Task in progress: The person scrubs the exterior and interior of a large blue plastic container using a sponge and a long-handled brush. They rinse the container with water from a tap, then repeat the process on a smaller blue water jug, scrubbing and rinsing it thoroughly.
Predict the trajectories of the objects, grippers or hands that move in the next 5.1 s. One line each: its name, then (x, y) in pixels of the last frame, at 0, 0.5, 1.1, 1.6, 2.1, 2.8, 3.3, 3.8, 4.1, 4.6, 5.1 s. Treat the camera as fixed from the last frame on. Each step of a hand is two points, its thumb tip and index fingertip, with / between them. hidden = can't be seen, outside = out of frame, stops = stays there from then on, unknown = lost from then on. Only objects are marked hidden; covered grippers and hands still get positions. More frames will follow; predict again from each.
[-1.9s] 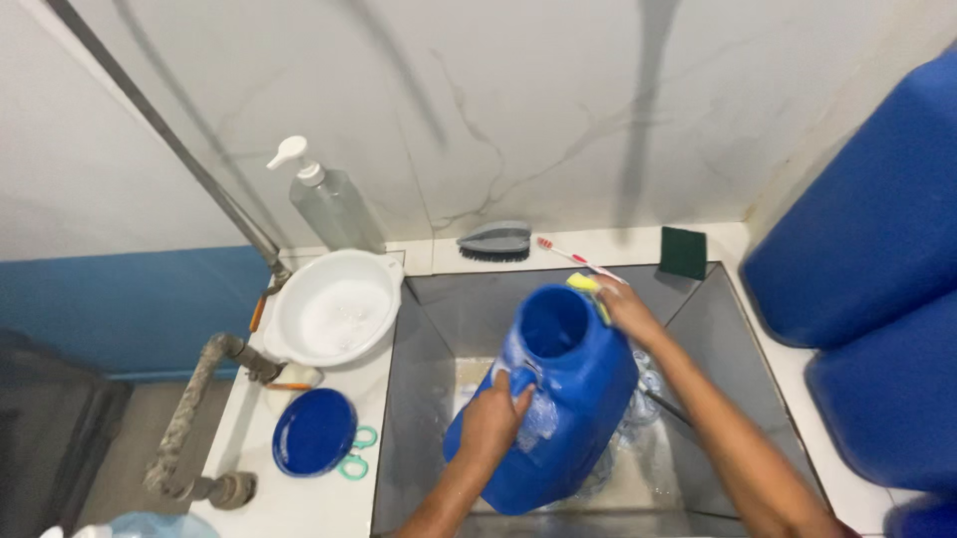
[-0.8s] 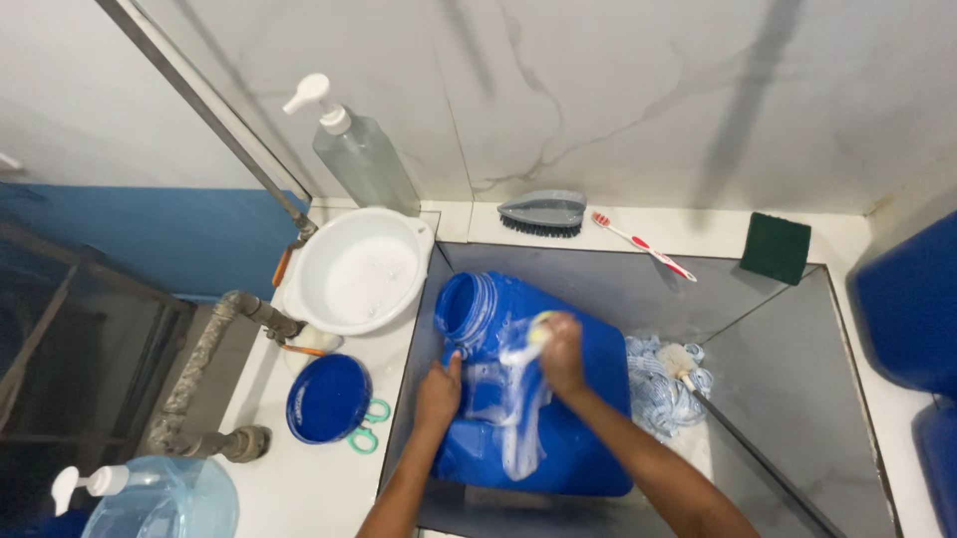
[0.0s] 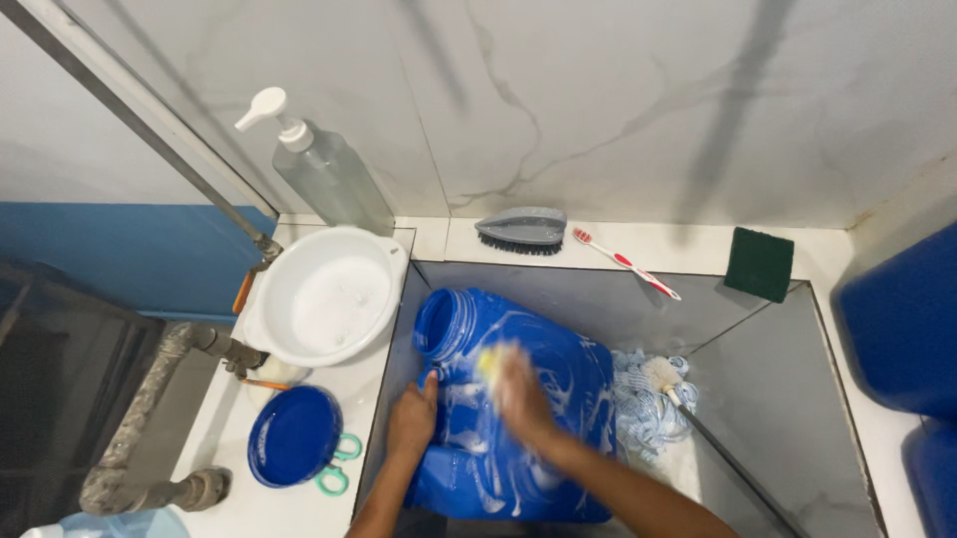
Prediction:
blue plastic jerrycan: (513, 411) (515, 407) (546, 424) (565, 432) (552, 443) (549, 436) (509, 419) (513, 424) (523, 413) (543, 424) (540, 412)
yellow sponge: (493, 363) (494, 328) (557, 296) (639, 413) (582, 314) (557, 313) (494, 335) (499, 323) (549, 396) (613, 339) (622, 418)
left hand: (431, 374)/(420, 395) (430, 370)/(418, 391) (476, 404)/(464, 404) (502, 373)/(496, 351) (525, 376)/(509, 359) (537, 421)/(524, 391) (421, 363)/(417, 379) (426, 364)/(414, 375) (441, 347)/(428, 353) (502, 354)/(500, 368) (493, 391)/(456, 360)
right hand: (511, 383)/(515, 357) (502, 352)/(507, 326) (574, 303)/(570, 300) (628, 406)/(610, 409) (569, 309)/(587, 300) (575, 315)/(567, 315) (504, 368)/(510, 345) (500, 349)/(507, 324) (539, 425)/(539, 400) (604, 364)/(619, 336) (611, 412)/(606, 405)

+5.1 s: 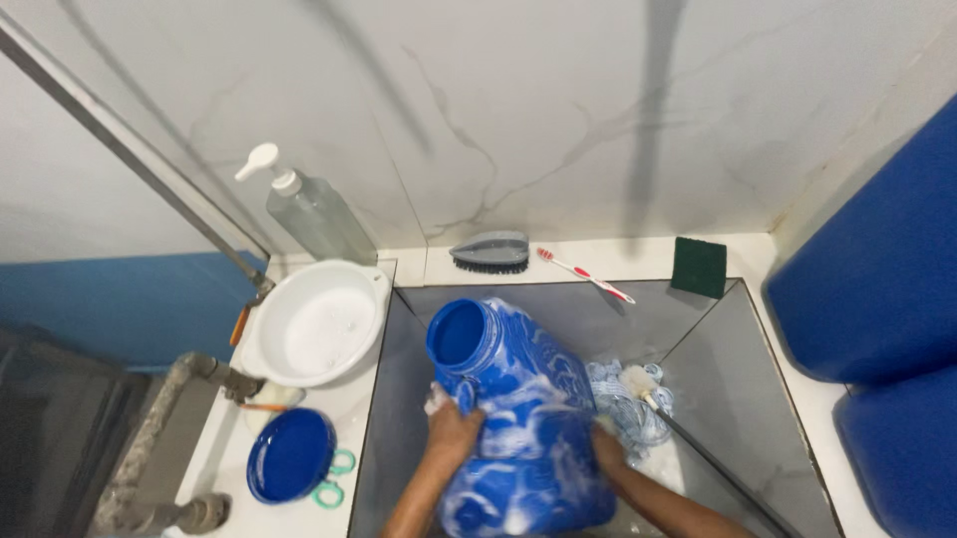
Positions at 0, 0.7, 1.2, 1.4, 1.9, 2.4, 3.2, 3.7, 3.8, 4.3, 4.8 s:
blue plastic jerrycan: (523, 423) (531, 443) (534, 424) (531, 436) (517, 455) (528, 426) (535, 412) (533, 410) (529, 412) (513, 442) (521, 434)
yellow sponge: (601, 426) (526, 326) (553, 362) (559, 377) (559, 397) (542, 363) (524, 327) (525, 310) (525, 318) (540, 311) (528, 346)
orange tap lever: (239, 326) (239, 326) (239, 326) (226, 326) (222, 315) (233, 315) stops
left hand: (476, 402)/(441, 376) (499, 433)/(489, 412) (435, 347)/(421, 357) (285, 311)/(281, 327) (278, 293)/(259, 304) (513, 414)/(497, 406) (522, 404)/(502, 388) (523, 409)/(503, 395) (531, 417)/(506, 397) (460, 452)/(451, 426) (455, 465)/(444, 436)
right hand: (590, 421)/(586, 416) (530, 340)/(536, 337) (534, 379)/(559, 369) (539, 391)/(561, 392) (535, 417)/(549, 407) (486, 324)/(503, 325) (490, 276)/(498, 298) (501, 271)/(512, 287) (503, 265)/(507, 278) (536, 346)/(534, 313) (550, 352)/(539, 337)

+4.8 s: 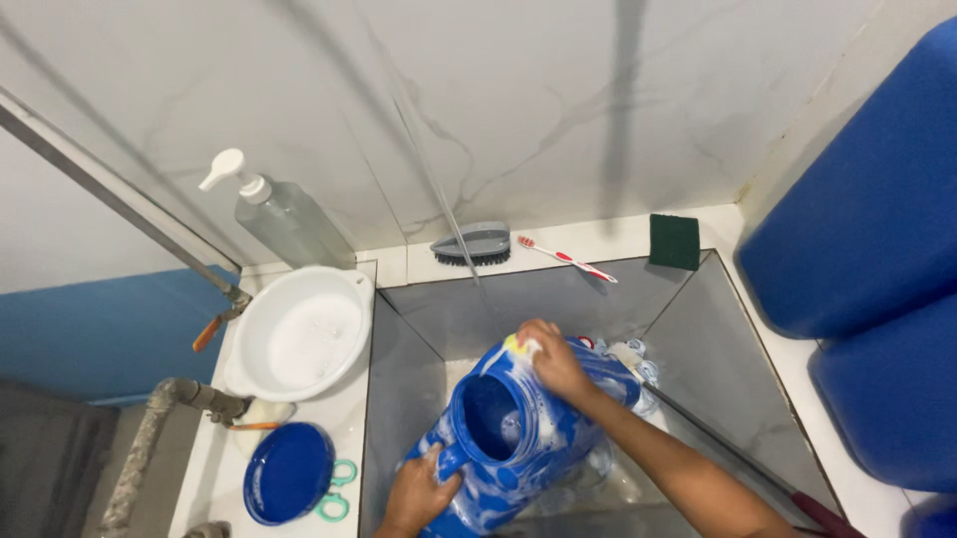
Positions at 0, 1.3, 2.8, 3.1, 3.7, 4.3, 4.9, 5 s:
blue plastic jerrycan: (520, 433) (498, 428) (544, 428) (551, 434) (533, 427) (511, 422) stops
yellow sponge: (517, 345) (575, 422) (313, 357) stops
orange tap lever: (208, 332) (208, 332) (214, 356) (215, 342) (201, 347) stops
left hand: (459, 473)/(444, 445) (428, 428)/(424, 435) (273, 342)/(274, 352) (248, 328)/(247, 340) (516, 404)/(493, 399) (470, 404)/(453, 409) (485, 403)/(466, 398) (484, 399)/(464, 396)
right hand: (540, 349)/(528, 335) (554, 427)/(575, 412) (612, 342)/(588, 306) (633, 363)/(613, 323) (515, 272)/(507, 274) (501, 267)/(495, 276) stops

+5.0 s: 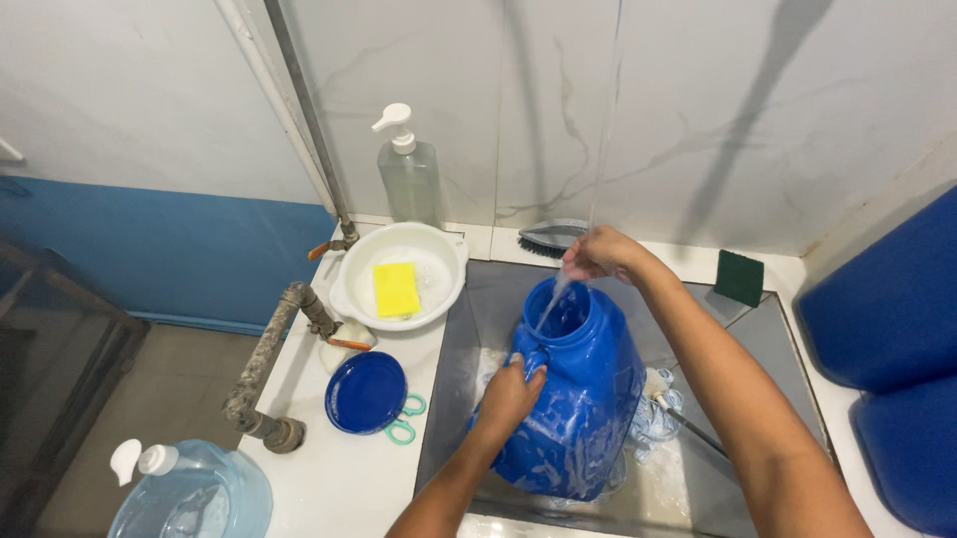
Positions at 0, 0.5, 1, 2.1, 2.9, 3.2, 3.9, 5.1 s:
blue plastic jerrycan: (564, 395) (557, 392) (553, 401) (606, 388) (571, 397) (551, 404) (570, 374) (582, 386)
left hand: (542, 366)/(519, 362) (527, 353)/(506, 357) (510, 358)/(494, 371) (606, 351)/(609, 321) (562, 378)/(542, 357) (510, 366)/(487, 367) (542, 339)/(527, 321) (579, 346)/(564, 326)
right hand: (579, 251)/(569, 262) (574, 241)/(571, 256) (573, 271)/(561, 281) (574, 255)/(562, 263) (573, 262)/(568, 272) (571, 268)/(564, 279) (577, 258)/(568, 271) (578, 262)/(573, 267)

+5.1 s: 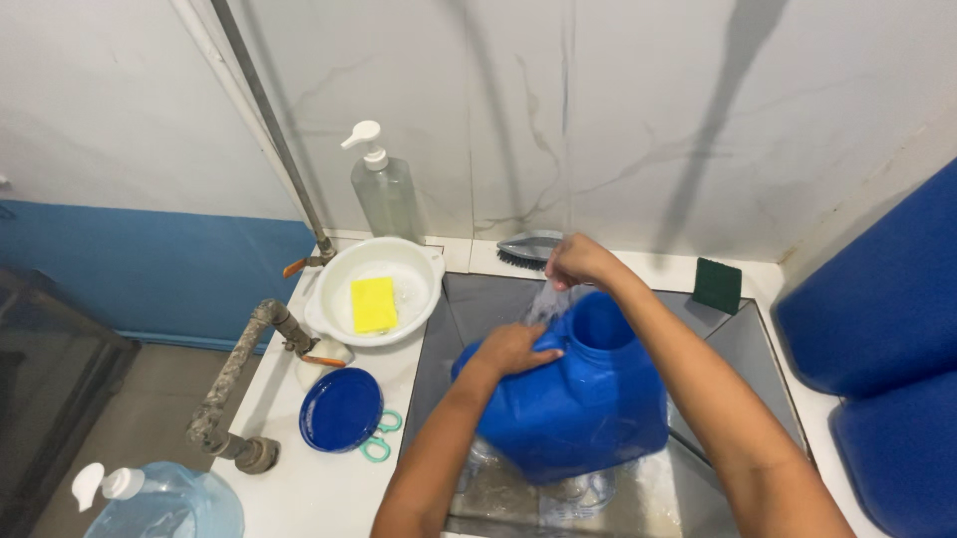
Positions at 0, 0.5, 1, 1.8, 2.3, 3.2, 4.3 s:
blue plastic jerrycan: (565, 392) (569, 390) (553, 400) (572, 405) (629, 432) (598, 420) (576, 420)
long-handled brush with white head: (688, 447) (688, 447) (688, 447) outside outside (754, 494) (676, 470)
left hand: (560, 351)/(546, 332) (546, 371)/(549, 377) (536, 372)/(514, 342) (566, 369)/(553, 333) (642, 418)/(654, 385) (575, 416)/(574, 397) (539, 407)/(539, 386)
right hand: (557, 267)/(552, 272) (554, 369)/(539, 325) (708, 457)/(729, 437) outside outside (764, 493)/(751, 509) (655, 462)/(664, 479)

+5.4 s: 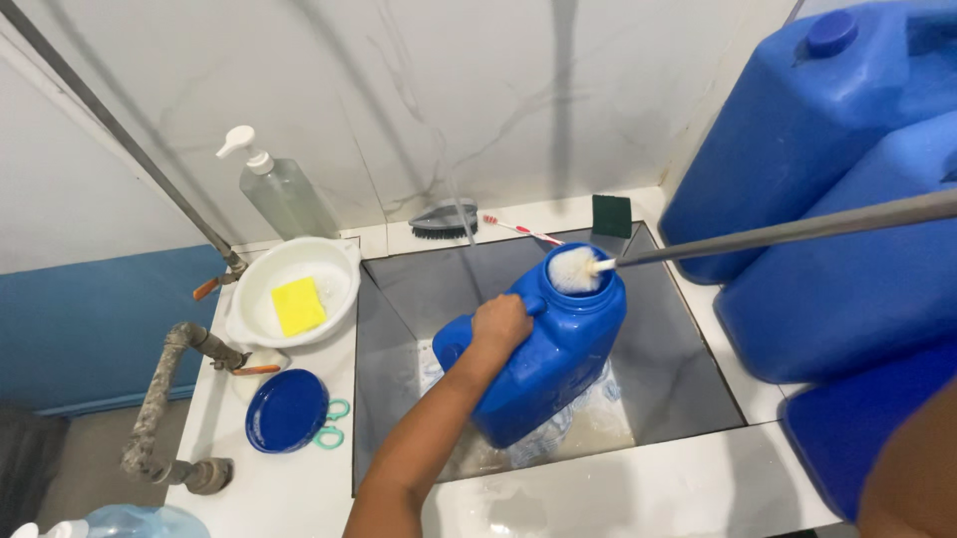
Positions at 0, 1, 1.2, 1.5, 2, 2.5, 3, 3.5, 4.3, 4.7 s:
blue plastic jerrycan: (534, 347) (509, 352) (499, 355) (511, 338) (506, 326) (423, 242) (394, 297) (408, 330) (584, 270) (613, 280)
long-handled brush with white head: (778, 233) (611, 358) stops
left hand: (524, 315)/(514, 312) (481, 317)/(458, 313) (461, 317)/(442, 318) (493, 295)/(477, 271) (485, 297)/(489, 313) (368, 375)/(401, 366) (272, 440)/(315, 426) (264, 445)/(312, 439) (712, 175)/(648, 111) (431, 227)/(410, 204)
right hand: outside/(956, 189) (490, 237)/(486, 244) (488, 232)/(483, 243) (487, 230)/(481, 241) (485, 299)/(464, 266) (378, 125)/(369, 70) (384, 117)/(412, 93) (417, 155)/(438, 137) (624, 306)/(614, 280) (677, 299)/(671, 275)

